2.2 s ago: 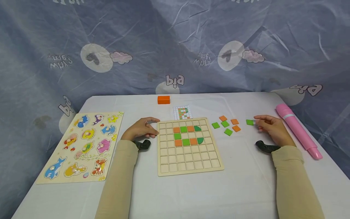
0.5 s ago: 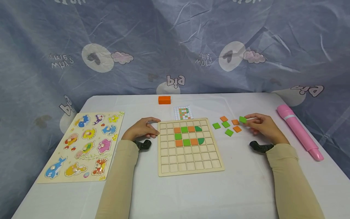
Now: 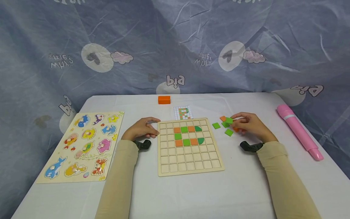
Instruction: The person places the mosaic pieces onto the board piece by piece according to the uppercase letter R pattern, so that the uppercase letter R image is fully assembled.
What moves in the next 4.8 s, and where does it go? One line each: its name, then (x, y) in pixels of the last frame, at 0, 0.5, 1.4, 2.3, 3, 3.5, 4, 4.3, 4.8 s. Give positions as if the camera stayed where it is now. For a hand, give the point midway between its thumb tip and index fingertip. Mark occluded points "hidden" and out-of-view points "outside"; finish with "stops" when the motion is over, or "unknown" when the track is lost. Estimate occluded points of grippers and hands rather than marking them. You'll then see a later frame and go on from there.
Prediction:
light green square tile: (229, 121) (215, 124) (203, 133) (200, 134) stops
right hand: (235, 122) (222, 125) (209, 134) (206, 134) (207, 135) (209, 133) (225, 130) (237, 129) (242, 129)

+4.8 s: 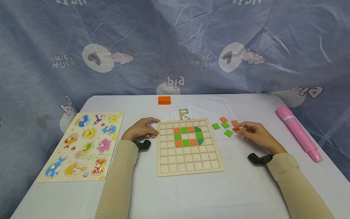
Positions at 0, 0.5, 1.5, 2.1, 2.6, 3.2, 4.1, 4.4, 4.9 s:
light green square tile: (228, 133) (228, 133) (229, 135) (229, 134) (221, 134) (206, 142) (186, 149) (183, 150) (179, 150)
right hand: (241, 130) (237, 132) (236, 137) (236, 136) (229, 136) (213, 144) (193, 150) (189, 150) (187, 152)

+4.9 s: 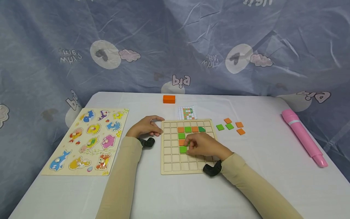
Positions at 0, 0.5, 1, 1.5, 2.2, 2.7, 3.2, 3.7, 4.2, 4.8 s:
right hand: (191, 151) (191, 151) (197, 145) (220, 133) (248, 123) (251, 125) (248, 130) (246, 131) (246, 131) (243, 128)

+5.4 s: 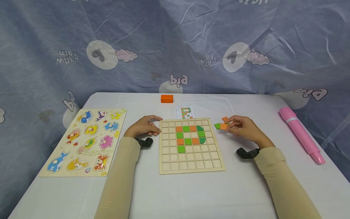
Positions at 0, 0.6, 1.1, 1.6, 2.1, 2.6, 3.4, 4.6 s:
orange square tile: (224, 127) (213, 131) (204, 137) (197, 143) (191, 147) stops
right hand: (230, 127) (219, 132) (210, 138) (202, 144) (197, 149) (195, 150) (196, 148) (231, 119)

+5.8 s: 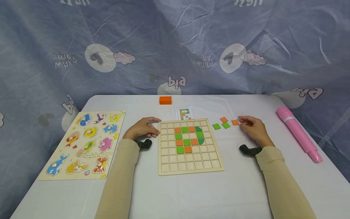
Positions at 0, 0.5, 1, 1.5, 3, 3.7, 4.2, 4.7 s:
orange square tile: (235, 122) (235, 122) (234, 121) (235, 119) (199, 133) (189, 147) (185, 153) (182, 157)
right hand: (244, 121) (242, 122) (241, 123) (241, 119) (206, 133) (196, 147) (191, 154) (189, 157)

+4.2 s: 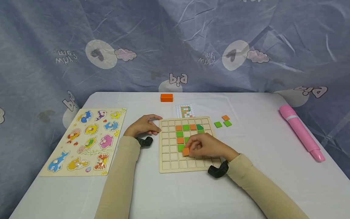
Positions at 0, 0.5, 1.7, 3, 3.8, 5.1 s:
light green square tile: (218, 124) (218, 124) (218, 124) (218, 124) (218, 125) (207, 130)
right hand: (192, 152) (190, 156) (201, 143) (226, 123) (225, 125) (215, 132)

